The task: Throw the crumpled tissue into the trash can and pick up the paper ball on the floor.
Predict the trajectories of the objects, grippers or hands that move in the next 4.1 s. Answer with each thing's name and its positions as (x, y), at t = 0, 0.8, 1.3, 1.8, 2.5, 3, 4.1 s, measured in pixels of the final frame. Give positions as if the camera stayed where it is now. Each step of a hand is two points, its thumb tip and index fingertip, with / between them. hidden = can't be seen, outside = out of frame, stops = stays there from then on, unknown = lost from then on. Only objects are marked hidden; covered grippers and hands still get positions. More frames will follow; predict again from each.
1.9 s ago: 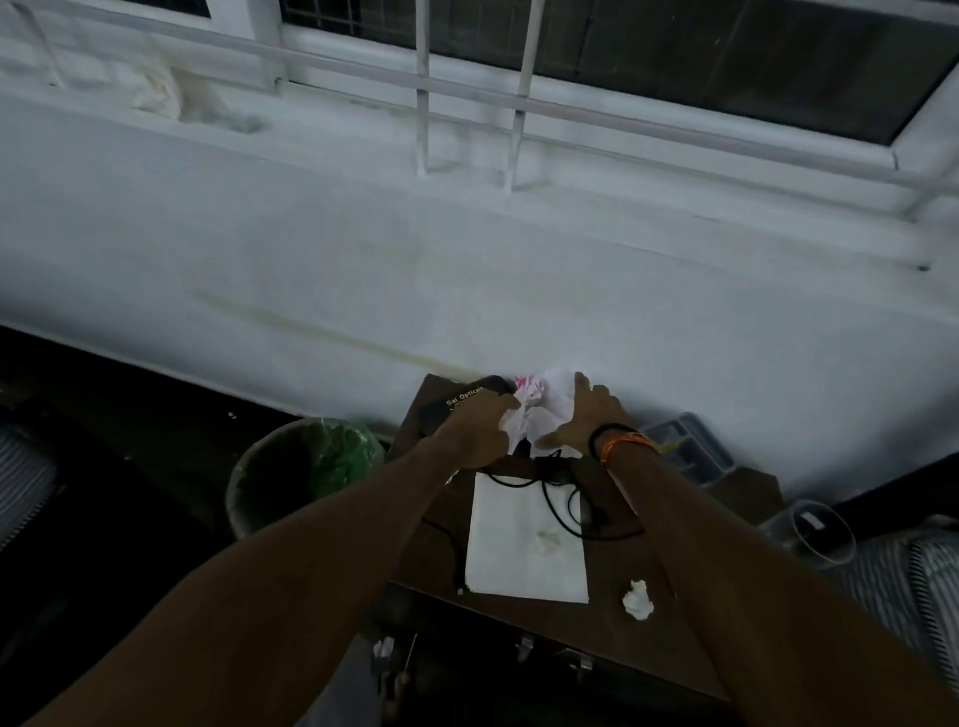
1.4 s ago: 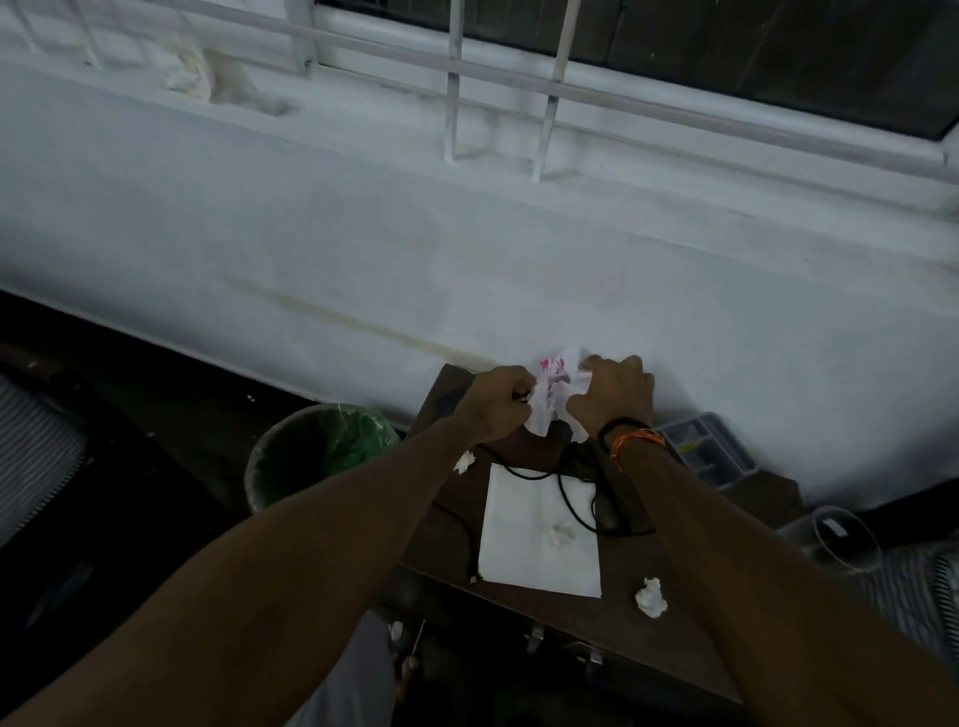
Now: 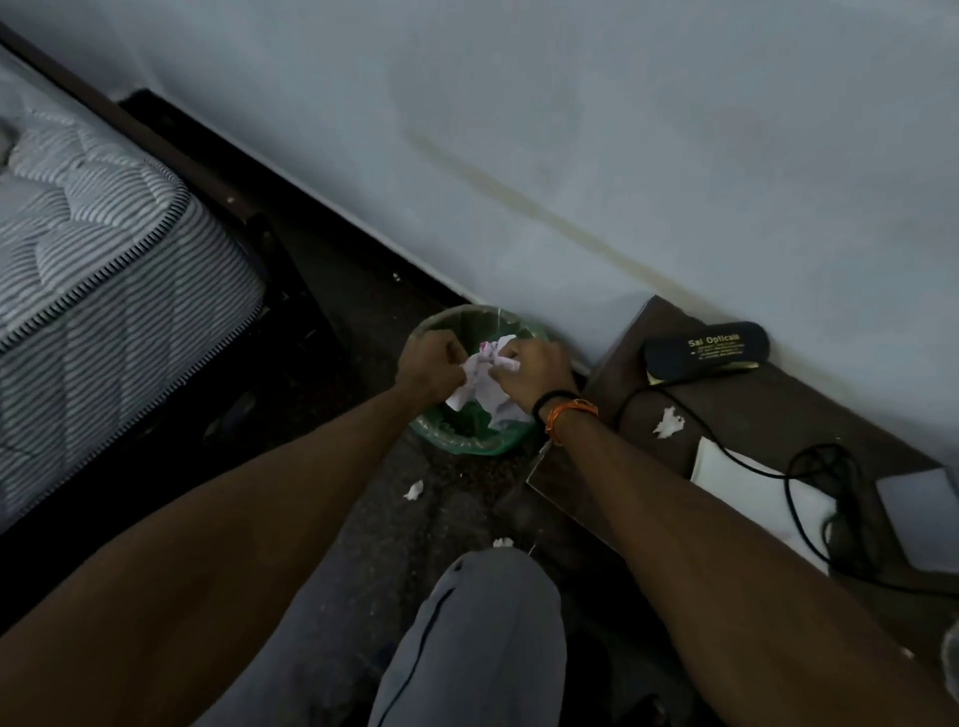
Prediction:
small white paper ball: (668, 424) (668, 424) (659, 440) (685, 445) (743, 479) (661, 468) (466, 377)
small white paper ball: (904, 682) (904, 682) (904, 682) (904, 682) (887, 682) (875, 588) hidden
left hand: (454, 379)/(460, 367) (639, 411)/(655, 398) (654, 447)/(652, 448) (685, 444)/(690, 448) (759, 499)/(766, 509) (673, 478)/(678, 485) (452, 387)/(470, 374)
right hand: (492, 363)/(502, 375) (751, 420)/(732, 406) (778, 557)/(788, 518) (808, 570)/(791, 535) (897, 695)/(892, 679) (863, 595)/(860, 589) (476, 369)/(491, 334)

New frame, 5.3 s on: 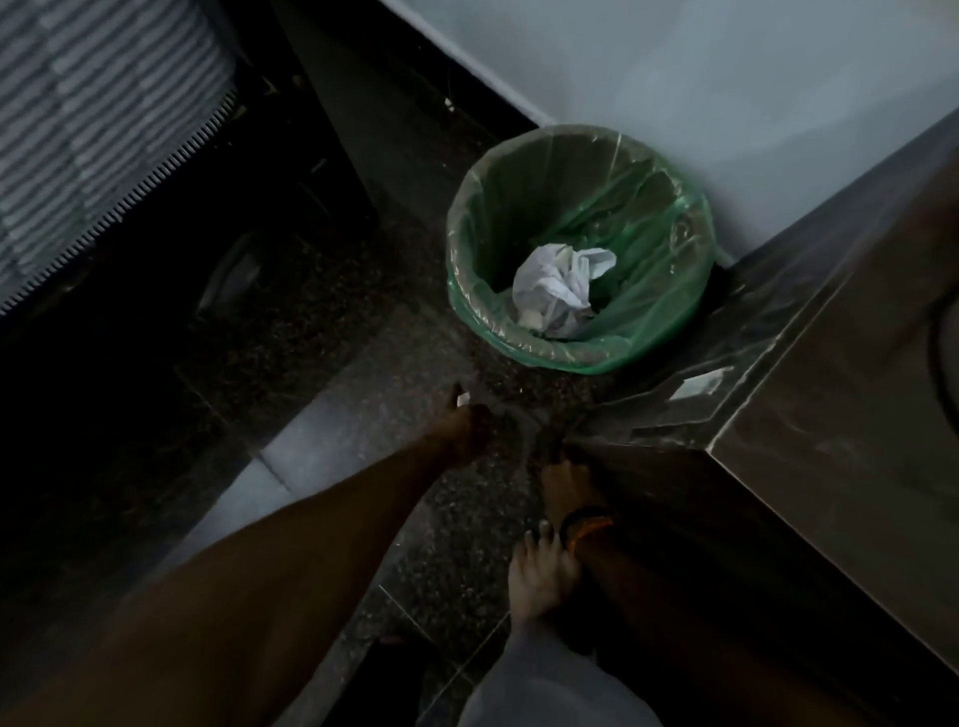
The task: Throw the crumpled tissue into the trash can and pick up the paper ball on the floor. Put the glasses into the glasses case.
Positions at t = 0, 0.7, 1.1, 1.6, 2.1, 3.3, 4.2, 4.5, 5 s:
small white paper ball: (463, 399) (432, 362) (396, 318) (498, 239) hidden hidden hidden hidden hidden
small white paper ball: hidden (504, 448) (469, 350) (581, 246) hidden hidden hidden hidden hidden
left hand: (479, 404)/(494, 404) (468, 410)/(460, 407) (426, 329)/(408, 310) (493, 267)/(491, 256) (599, 304)/(606, 294) outside outside outside unknown
right hand: (556, 480)/(554, 460) (514, 450)/(496, 425) (471, 359)/(470, 332) (598, 244)/(602, 240) (762, 240)/(718, 211) outside outside unknown

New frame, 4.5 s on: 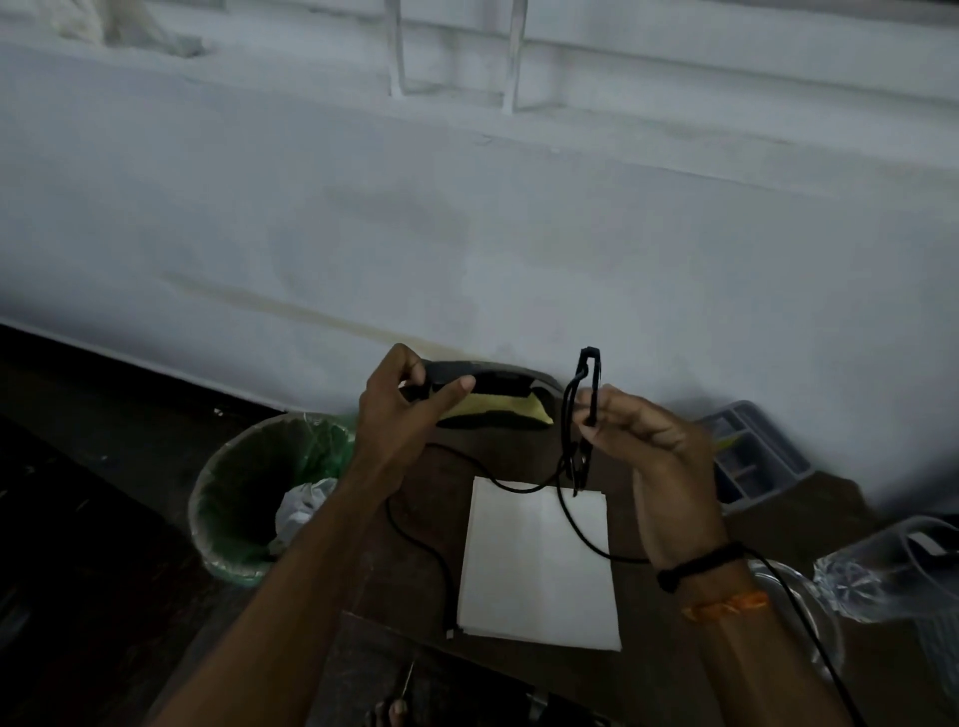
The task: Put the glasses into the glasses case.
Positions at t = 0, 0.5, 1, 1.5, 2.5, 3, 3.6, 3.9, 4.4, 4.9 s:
black glasses case with yellow lettering: (485, 394) (519, 405) (533, 419) (551, 418) (574, 426) (567, 424) (569, 419) (556, 433) (533, 409) (488, 399)
black-framed glasses: (581, 420) (592, 430) (605, 432) (643, 412) (554, 437) (569, 436) hidden hidden hidden hidden
left hand: (467, 379)/(419, 391) (494, 386)/(452, 399) (496, 466)/(477, 384) (504, 472)/(500, 386) (531, 480)/(527, 392) (527, 470)/(515, 391) (513, 407)/(513, 384) (501, 422)/(502, 401) (489, 420)/(482, 386) (461, 418)/(443, 377)
right hand: (588, 432)/(587, 397) (602, 436)/(592, 403) (611, 436)/(596, 408) (652, 423)/(634, 400) (593, 438)/(569, 416) (630, 422)/(609, 395) (634, 420)/(633, 391) (610, 444)/(613, 411) (610, 419)/(615, 403) (613, 429)/(609, 419)

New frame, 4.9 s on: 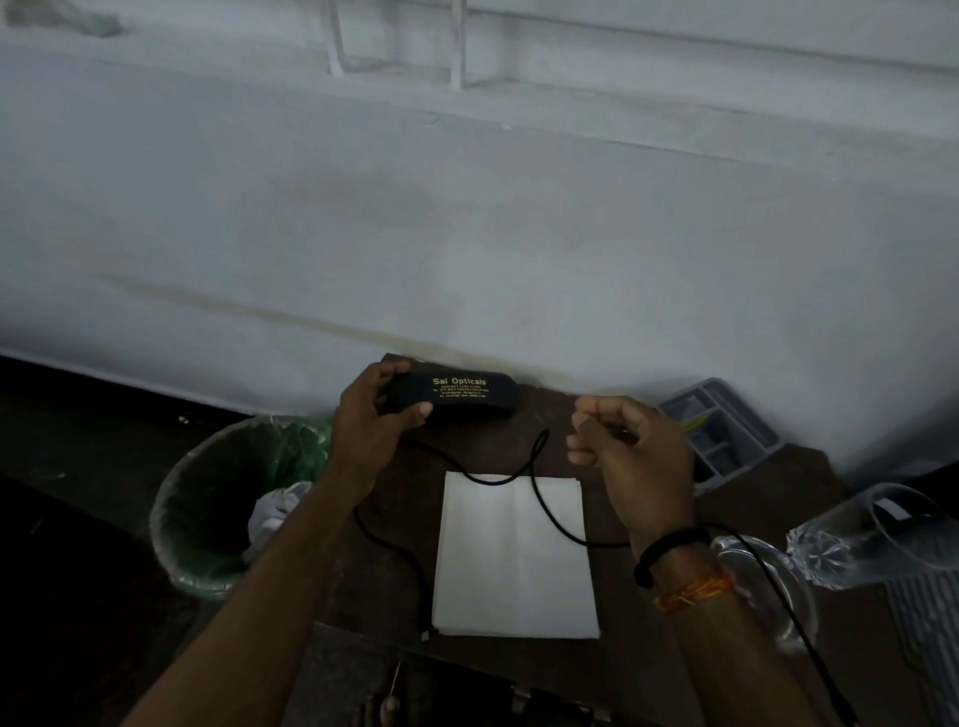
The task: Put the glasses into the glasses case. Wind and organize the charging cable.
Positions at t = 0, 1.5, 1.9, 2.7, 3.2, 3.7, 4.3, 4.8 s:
black glasses case with yellow lettering: (454, 393) (482, 435) stops
black charging cable: (532, 469) (515, 524) (510, 536) (526, 481) (520, 420) (570, 509) (591, 403) (623, 437)
left hand: (428, 413)/(408, 372) (366, 507)/(342, 468) (402, 441)/(370, 433) (484, 477)/(497, 487) (484, 362)/(504, 358) (532, 423)/(545, 433) (558, 391)/(598, 385) (597, 419)/(608, 425)
right hand: (581, 416)/(578, 406) (448, 545)/(440, 553) (458, 483)/(458, 426) (596, 389)/(560, 355) (521, 426)/(515, 449) (555, 436)/(566, 456) (596, 434)/(570, 430) (613, 472)/(603, 482)

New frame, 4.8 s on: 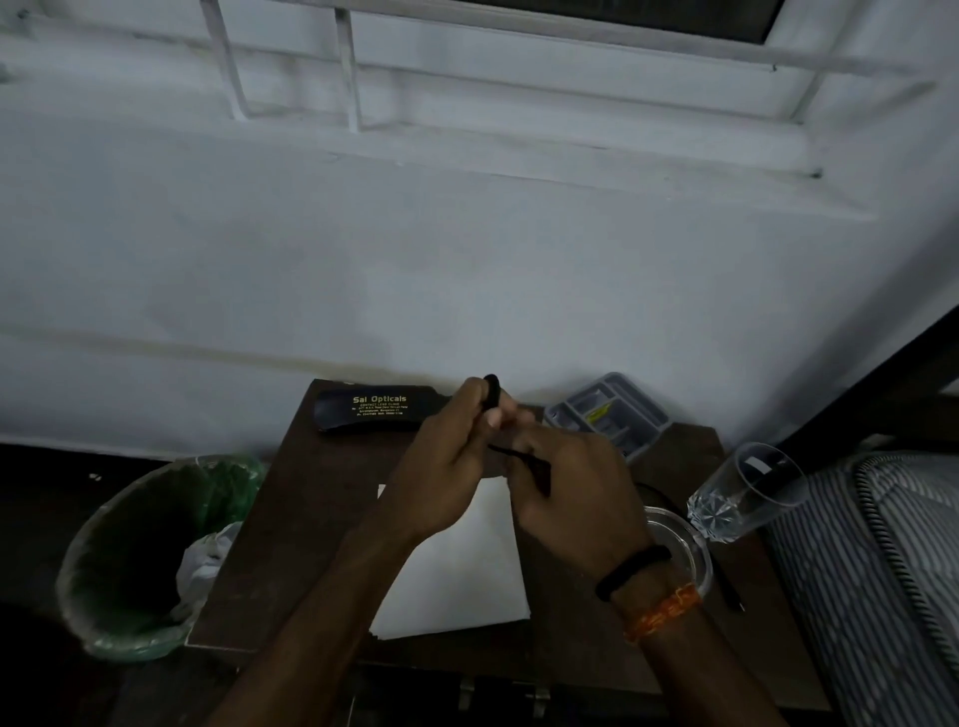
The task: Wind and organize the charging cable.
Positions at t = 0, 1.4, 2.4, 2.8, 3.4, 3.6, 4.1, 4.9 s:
black charging cable: (498, 412) (456, 403) (488, 441) (476, 408) (447, 377) (464, 398) (459, 389) (457, 402)
left hand: (499, 410)/(511, 416) (432, 367)/(449, 382) (493, 428)/(489, 457) (459, 387)/(478, 408) (434, 369)/(458, 379) (451, 384)/(468, 401) (442, 372)/(477, 380) (466, 412)/(471, 414)
right hand: (517, 456)/(511, 467) (486, 450)/(492, 464) (529, 417)/(516, 420) (507, 434)/(477, 418) (468, 439)/(474, 434) (485, 423)/(520, 352) (491, 408)/(468, 384) (470, 457)/(460, 466)

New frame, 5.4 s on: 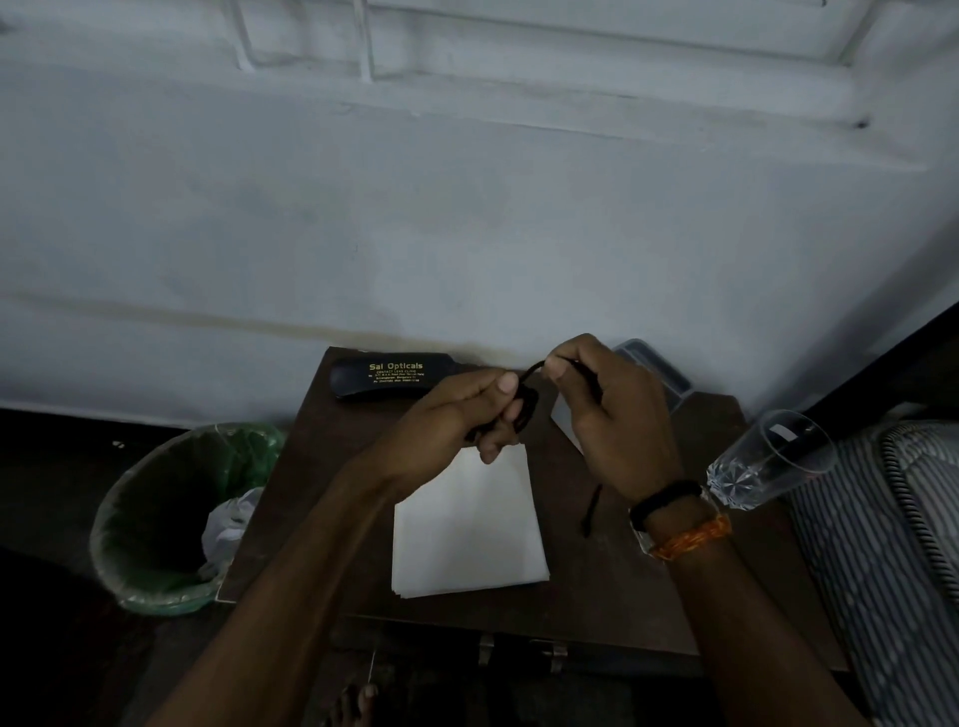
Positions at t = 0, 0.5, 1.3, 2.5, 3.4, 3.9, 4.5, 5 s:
black charging cable: (515, 406) (474, 376) (495, 427) (506, 414) (518, 431) (523, 424) (490, 403) (487, 389)
left hand: (514, 376)/(511, 424) (489, 371)/(506, 361) (494, 346)/(496, 451) (504, 398)/(510, 378) (499, 412)/(511, 390) (504, 410)/(514, 384) (479, 383)/(478, 364) (472, 379)/(469, 361)
right hand: (557, 359)/(550, 374) (517, 429)/(507, 443) (498, 433)/(491, 432) (527, 388)/(512, 380) (556, 391)/(550, 398) (559, 376)/(551, 375) (480, 453)/(490, 378) (484, 429)/(477, 409)

